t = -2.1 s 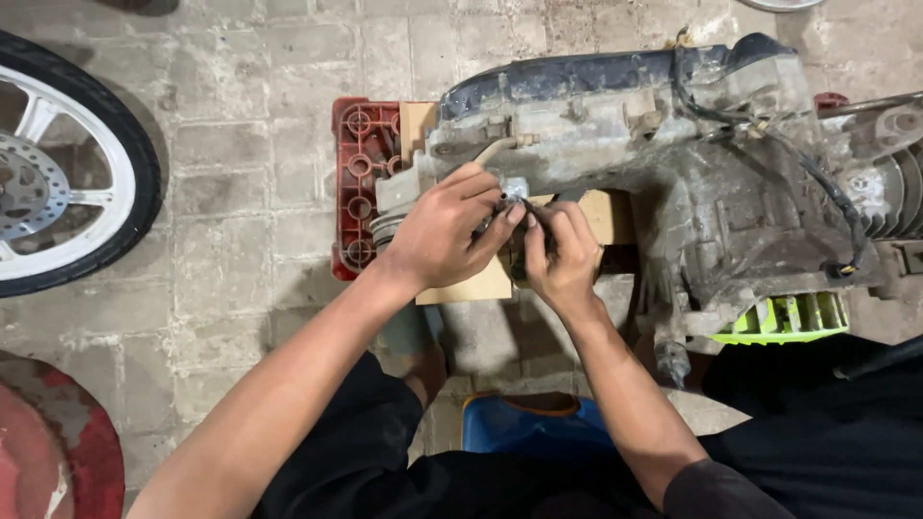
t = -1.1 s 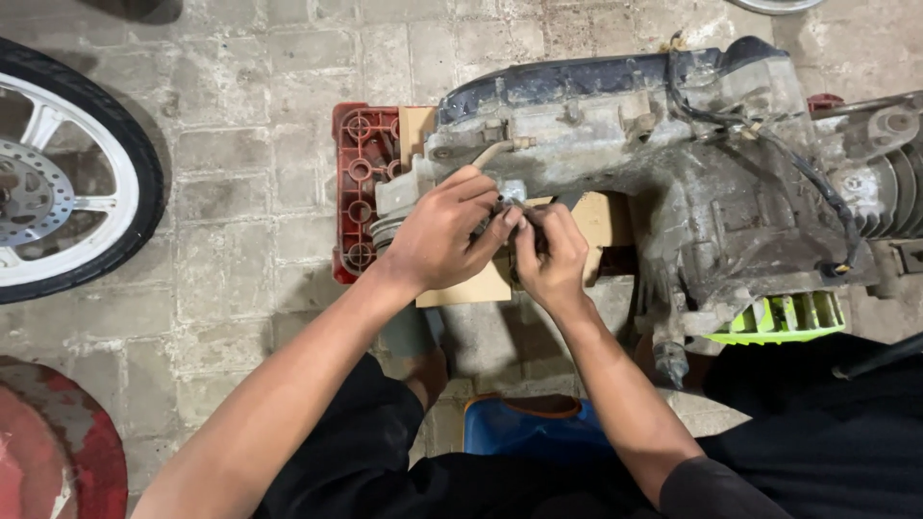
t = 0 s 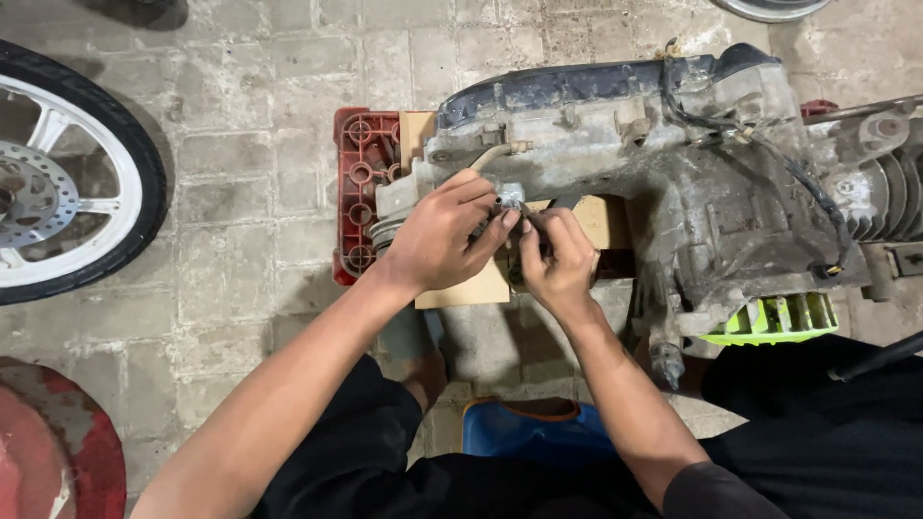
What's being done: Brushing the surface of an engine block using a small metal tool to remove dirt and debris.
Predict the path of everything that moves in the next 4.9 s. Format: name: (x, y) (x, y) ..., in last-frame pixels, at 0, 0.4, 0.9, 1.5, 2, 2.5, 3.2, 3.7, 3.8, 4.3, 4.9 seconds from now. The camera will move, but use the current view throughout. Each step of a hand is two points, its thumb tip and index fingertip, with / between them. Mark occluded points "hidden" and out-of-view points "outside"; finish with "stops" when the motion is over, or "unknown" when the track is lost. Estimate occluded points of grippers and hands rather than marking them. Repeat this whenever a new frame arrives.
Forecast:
thin metal rod tool: (512, 211) (512, 211) (512, 211) (512, 210) (511, 210) (510, 211) (509, 211) (491, 209) (489, 210) (490, 208) (519, 250)
left hand: (511, 212)/(489, 234) (511, 211)/(489, 234) (513, 211)/(486, 233) (515, 211)/(487, 235) (512, 209)/(489, 235) (512, 212)/(488, 234) (512, 212)/(488, 232) (508, 214)/(492, 228) (511, 212)/(498, 229) (511, 203)/(504, 207) (537, 265)/(513, 234)
right hand: (528, 219)/(527, 224) (531, 222)/(527, 222) (523, 226)/(519, 222) (521, 222)/(522, 222) (521, 220)/(524, 224) (523, 217)/(525, 221) (519, 218)/(522, 224) (567, 241)/(575, 235) (572, 246)/(580, 237) (578, 243)/(575, 237) (498, 249)/(495, 245)

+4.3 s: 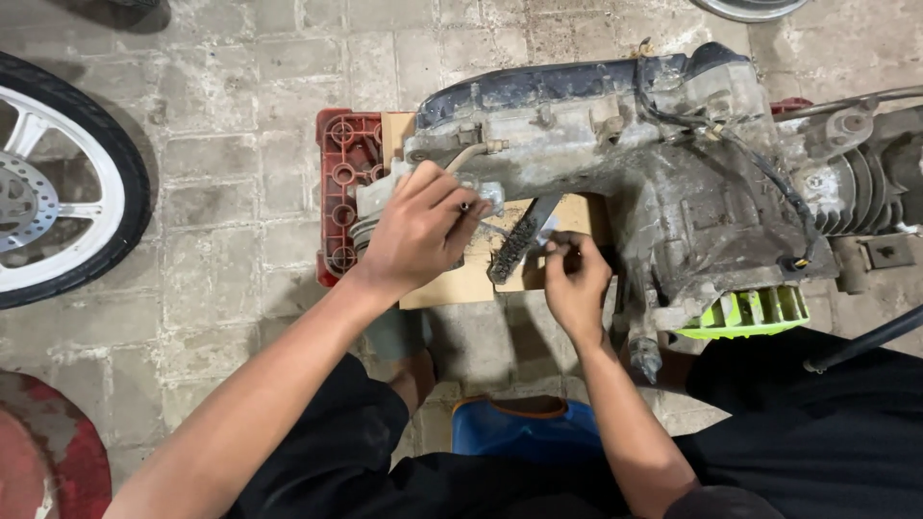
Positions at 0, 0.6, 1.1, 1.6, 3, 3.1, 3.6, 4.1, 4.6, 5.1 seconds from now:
thin metal rod tool: (464, 209) (496, 250) (539, 276) (505, 272) (501, 272) (500, 265) (505, 271) (533, 266) (511, 267) (497, 271)
left hand: (485, 203)/(479, 207) (513, 265)/(489, 234) (458, 188)/(439, 128) (461, 186)/(441, 127) (463, 186)/(443, 128) (461, 185)/(443, 125) (452, 167)/(444, 127) stops
right hand: (558, 242)/(555, 237) (477, 250)/(472, 246) (527, 244)/(506, 240) (503, 240)/(486, 242) (492, 246)/(479, 255) (490, 248)/(480, 253) (495, 241)/(480, 251) (518, 232)/(498, 239) (496, 238)/(478, 246) (488, 247)/(475, 257)

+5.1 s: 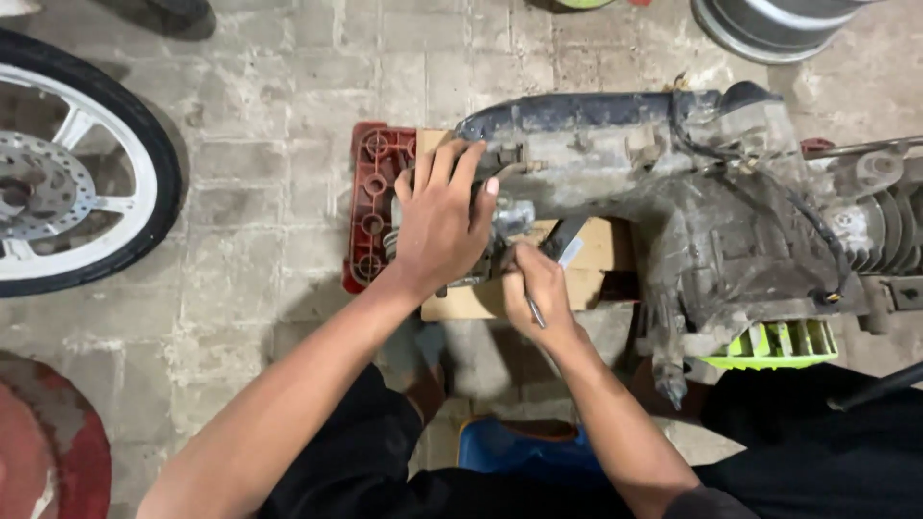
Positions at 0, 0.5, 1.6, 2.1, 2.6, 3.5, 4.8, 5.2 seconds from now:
thin metal rod tool: (525, 288) (533, 287) (533, 286) (534, 276) (533, 279) (545, 280) (548, 267) (539, 277)
right hand: (517, 265)/(503, 273) (528, 260)/(510, 267) (529, 266)/(507, 270) (526, 259)/(508, 269) (516, 253)/(500, 267) (523, 250)/(508, 261) (529, 248)/(513, 259) (530, 245)/(513, 257)

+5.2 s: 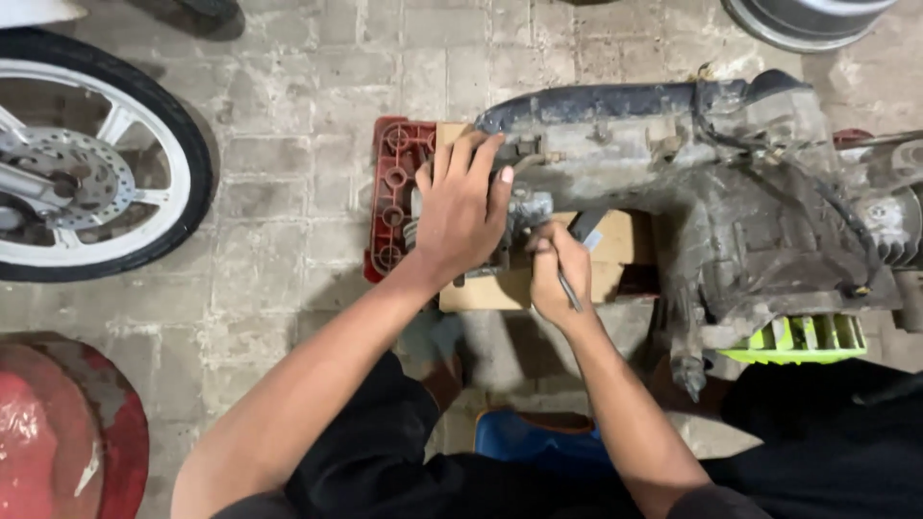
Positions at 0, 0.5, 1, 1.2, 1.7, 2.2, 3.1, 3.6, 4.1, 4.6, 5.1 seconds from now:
thin metal rod tool: (557, 268) (548, 278) (546, 278) (539, 277) (558, 265) (537, 280) (542, 281) (539, 273) (542, 272) (547, 277) (569, 272)
right hand: (547, 237)/(531, 249) (537, 250)/(527, 260) (540, 255)/(524, 263) (531, 261)/(521, 268) (548, 245)/(539, 254) (529, 261)/(517, 269) (531, 256)/(521, 261) (529, 259)/(518, 265) (536, 252)/(520, 260) (540, 257)/(522, 262) (552, 240)/(530, 251)

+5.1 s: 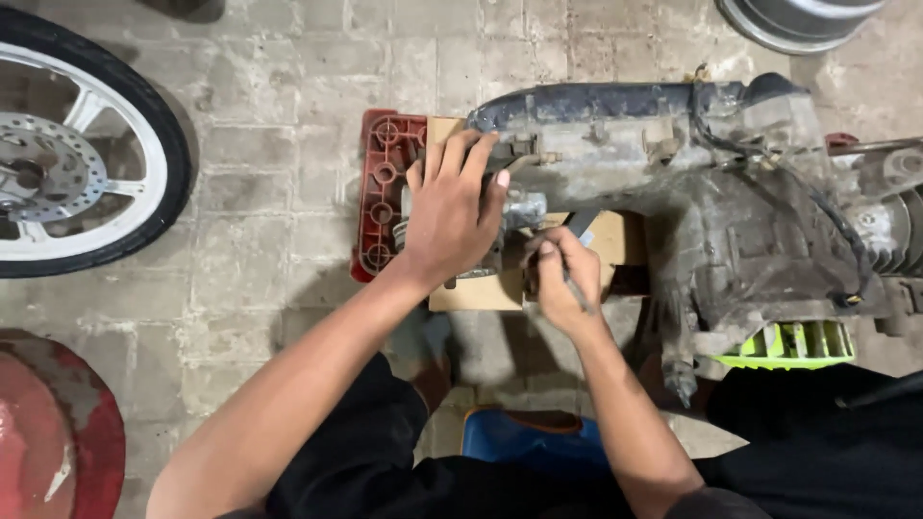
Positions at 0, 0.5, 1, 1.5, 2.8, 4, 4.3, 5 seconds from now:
thin metal rod tool: (564, 275) (554, 265) (577, 260) (585, 258) (607, 273) (598, 258) (603, 253) (602, 249)
right hand: (547, 242)/(525, 253) (535, 244)/(519, 251) (560, 230)/(539, 237) (571, 224)/(554, 232) (593, 230)/(565, 257) (576, 208)/(560, 250) (580, 201)/(566, 249) (584, 198)/(569, 243)

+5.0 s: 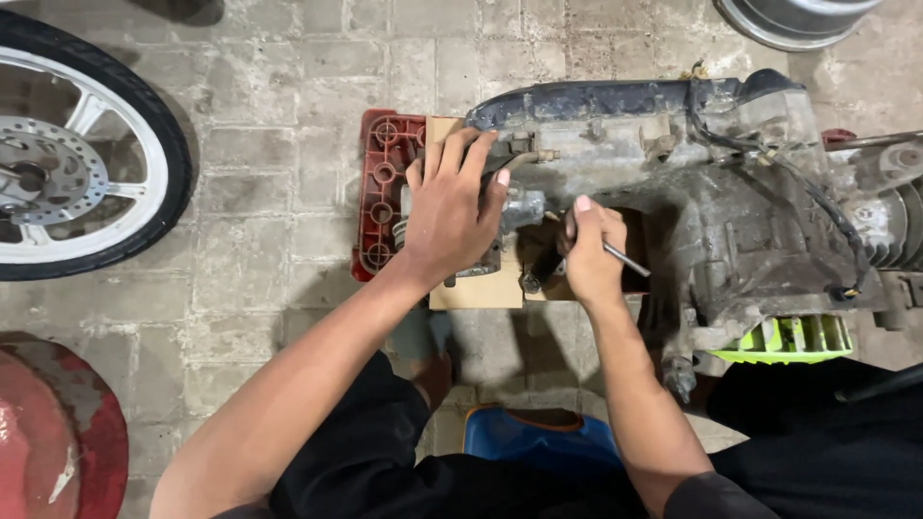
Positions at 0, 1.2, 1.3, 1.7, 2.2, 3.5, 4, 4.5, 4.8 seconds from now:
thin metal rod tool: (600, 245) (616, 244) (594, 248) (610, 247) (602, 233) (607, 192) (607, 196) (609, 198) (615, 202)
right hand: (582, 195)/(568, 240) (599, 195)/(578, 240) (576, 201)/(569, 250) (587, 203)/(573, 245) (555, 215)/(557, 206) (568, 185)/(572, 183) (563, 193)/(566, 190) (567, 190)/(568, 188) (576, 188)/(577, 186)

